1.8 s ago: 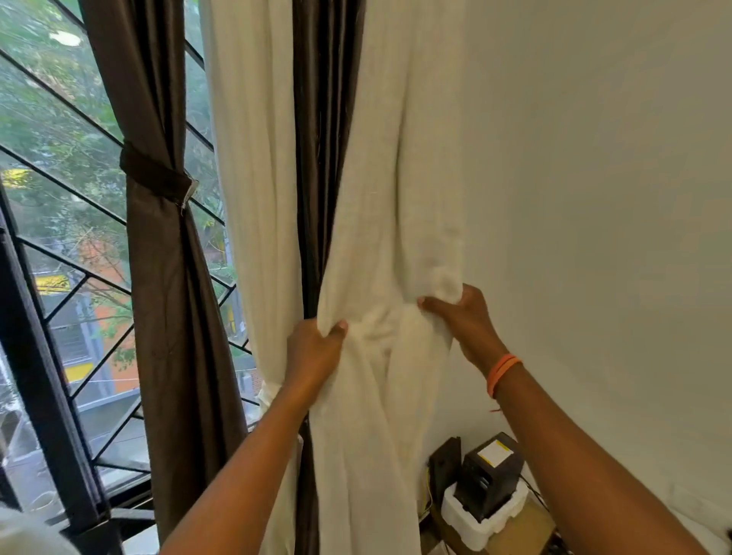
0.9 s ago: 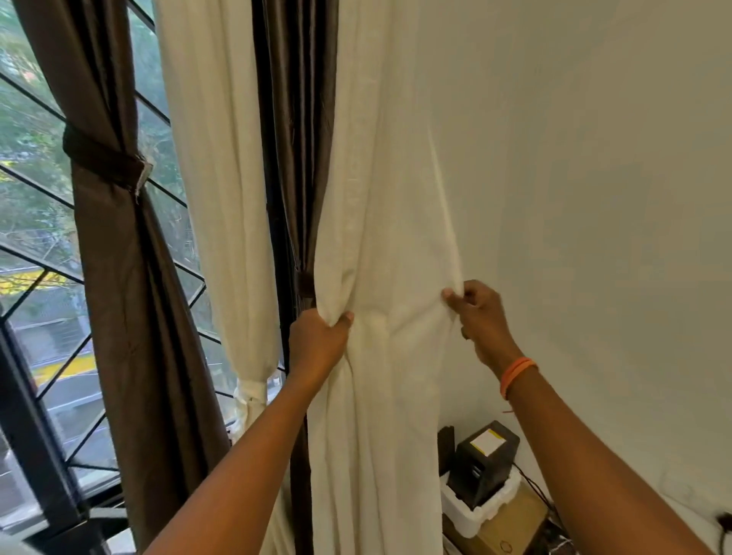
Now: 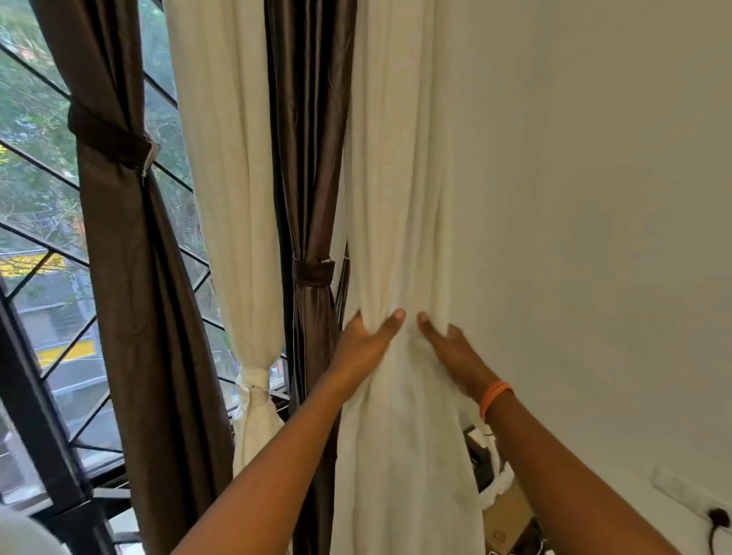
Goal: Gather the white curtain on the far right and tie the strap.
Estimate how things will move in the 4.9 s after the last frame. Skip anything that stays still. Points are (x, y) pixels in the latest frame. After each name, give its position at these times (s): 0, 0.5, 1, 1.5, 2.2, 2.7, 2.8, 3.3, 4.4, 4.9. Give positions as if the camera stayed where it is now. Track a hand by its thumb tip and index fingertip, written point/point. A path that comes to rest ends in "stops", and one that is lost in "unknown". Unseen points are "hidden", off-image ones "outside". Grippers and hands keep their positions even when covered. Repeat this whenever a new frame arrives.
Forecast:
white curtain: (403, 286) (397, 288) (398, 303) (385, 311) (382, 319) (382, 321) (397, 324) (389, 335) (398, 351) (396, 351)
white fabric strap: (494, 458) (494, 458) (453, 452) (432, 449) (455, 360) (390, 423) (392, 417) (350, 452) (393, 420) (378, 416)
left hand: (403, 313)/(392, 309) (405, 316)/(380, 313) (425, 334)/(411, 330) (400, 356)/(410, 354) (399, 376)/(394, 352) (399, 367)/(404, 362) (410, 369)/(409, 368) (381, 420)/(391, 367) (381, 378)/(385, 390) (361, 383)/(369, 388)
right hand: (418, 314)/(411, 322) (395, 333)/(390, 326) (390, 355)/(385, 331) (415, 434)/(405, 413) (444, 358)/(453, 372) (381, 427)/(383, 435) (364, 439)/(362, 433) (379, 410)/(396, 401) (371, 439)/(396, 387) (376, 427)/(391, 393)

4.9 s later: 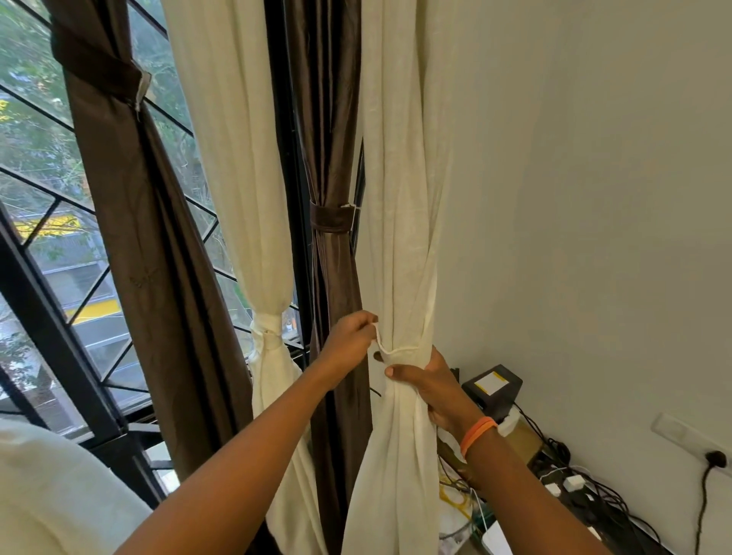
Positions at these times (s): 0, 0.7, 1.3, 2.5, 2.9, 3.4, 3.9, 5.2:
white curtain: (406, 298) (403, 298) (385, 298) (399, 294) (410, 286) (415, 293) (411, 290) (398, 293)
white fabric strap: (387, 349) (403, 357) (434, 390) (419, 341) (405, 343) (389, 346) (376, 339) (383, 382)
left hand: (371, 329)/(379, 333) (375, 344)/(379, 325) (410, 337)/(404, 330) (416, 340)/(408, 339) (424, 325)/(399, 325) (417, 352)/(386, 352) (381, 348)/(364, 320) (398, 347)/(393, 346)
right hand: (386, 369)/(401, 338) (367, 353)/(377, 328) (413, 368)/(405, 352) (421, 338)/(410, 341) (410, 348)/(404, 329) (397, 351)/(412, 328) (387, 352)/(423, 320) (371, 349)/(404, 333)

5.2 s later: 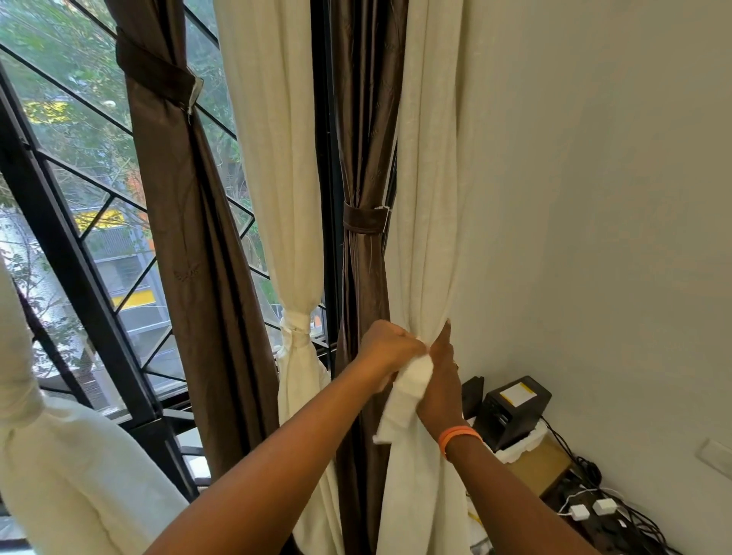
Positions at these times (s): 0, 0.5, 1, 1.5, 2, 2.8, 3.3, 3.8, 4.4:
white fabric strap: (409, 387) (443, 382) (485, 366) (446, 366) (439, 355) (390, 351) (426, 384) (426, 366) (383, 311)
left hand: (426, 352)/(421, 351) (442, 345)/(415, 332) (421, 343)/(424, 339) (444, 366)/(448, 366) (441, 355)/(438, 361) (409, 337)/(402, 347) (431, 338)/(439, 344) (413, 332)/(420, 328) (384, 293)/(392, 289)

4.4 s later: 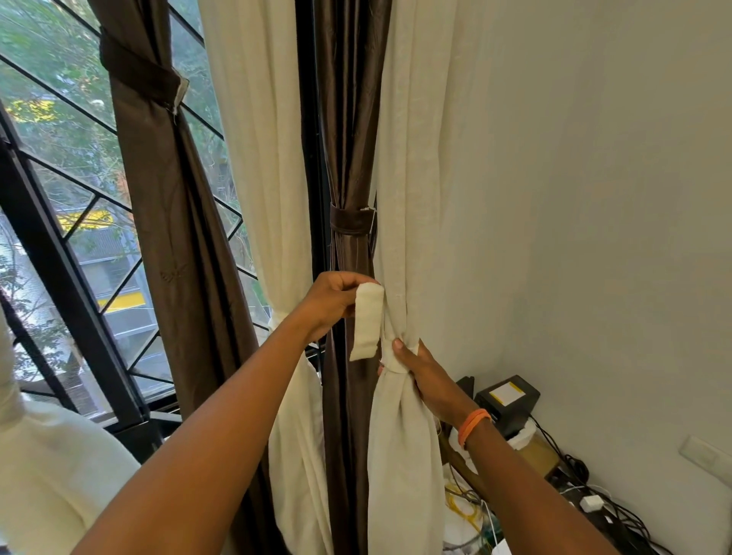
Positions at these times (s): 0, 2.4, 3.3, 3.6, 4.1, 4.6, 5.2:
white fabric strap: (369, 311) (407, 341) (403, 324) (400, 322) (396, 320) (399, 322) (398, 329)
left hand: (371, 293)/(378, 289) (396, 351)/(386, 361) (381, 352)/(385, 352) (387, 352)/(390, 357) (394, 341)/(387, 326) (388, 333)/(387, 328) (390, 347)/(388, 341)
right hand: (395, 338)/(393, 326) (422, 330)/(415, 330) (404, 337)/(402, 324) (402, 331)/(398, 326) (403, 331)/(388, 331) (402, 338)/(407, 329) (392, 353)/(405, 329)

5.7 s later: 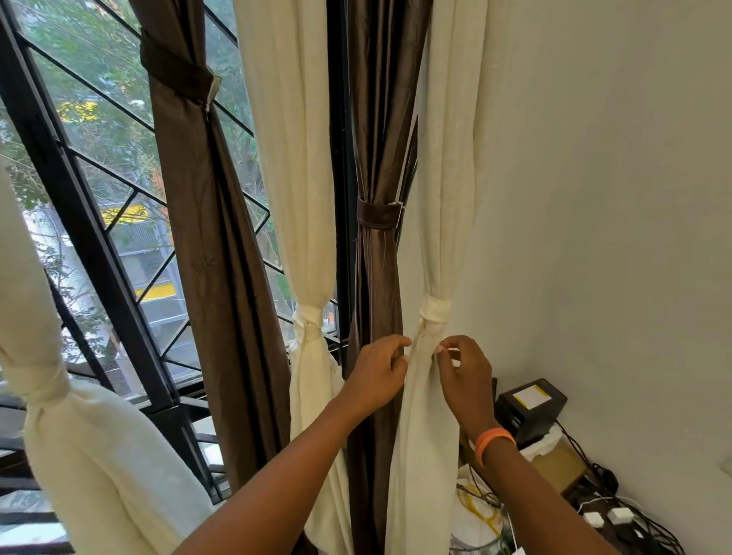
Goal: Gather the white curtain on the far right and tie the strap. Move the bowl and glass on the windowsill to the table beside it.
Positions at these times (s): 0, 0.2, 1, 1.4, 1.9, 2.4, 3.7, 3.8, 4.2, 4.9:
left hand: (403, 355)/(410, 339) (401, 348)/(406, 334) (385, 325)/(380, 304) (270, 442)/(267, 423) outside outside outside outside outside outside/(153, 552)
right hand: (441, 348)/(441, 346) (439, 343)/(444, 336) (414, 336)/(423, 320) (309, 425)/(311, 409) outside outside outside outside outside outside

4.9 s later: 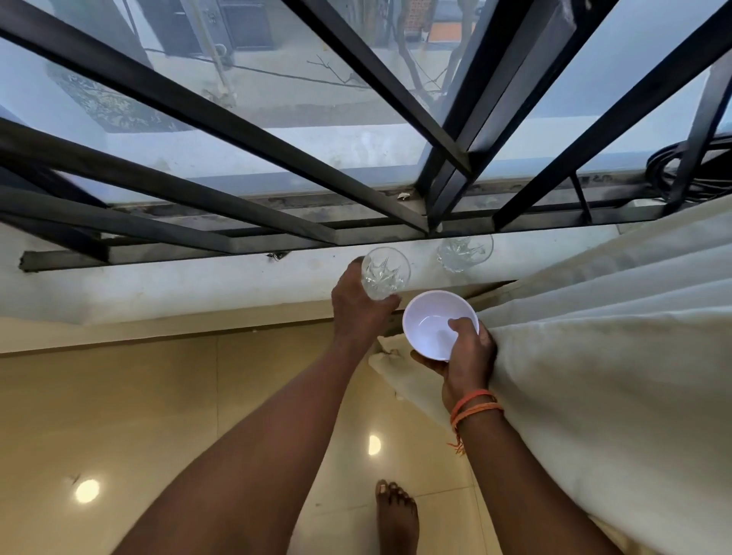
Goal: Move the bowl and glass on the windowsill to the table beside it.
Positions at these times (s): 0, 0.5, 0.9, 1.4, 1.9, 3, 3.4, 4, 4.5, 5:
small white bowl: (439, 325) (400, 486) outside outside outside outside outside hidden hidden hidden
clear drinking glass: (385, 272) (280, 508) hidden hidden outside outside outside hidden hidden hidden
clear drinking glass: (464, 251) (464, 251) (464, 251) (464, 251) (464, 251) (464, 251) (464, 251) (464, 251) (464, 251) (433, 286)
left hand: (400, 301)/(370, 267) (334, 547)/(275, 480) unknown
right hand: (447, 326)/(452, 311) (455, 474)/(429, 469) outside unknown

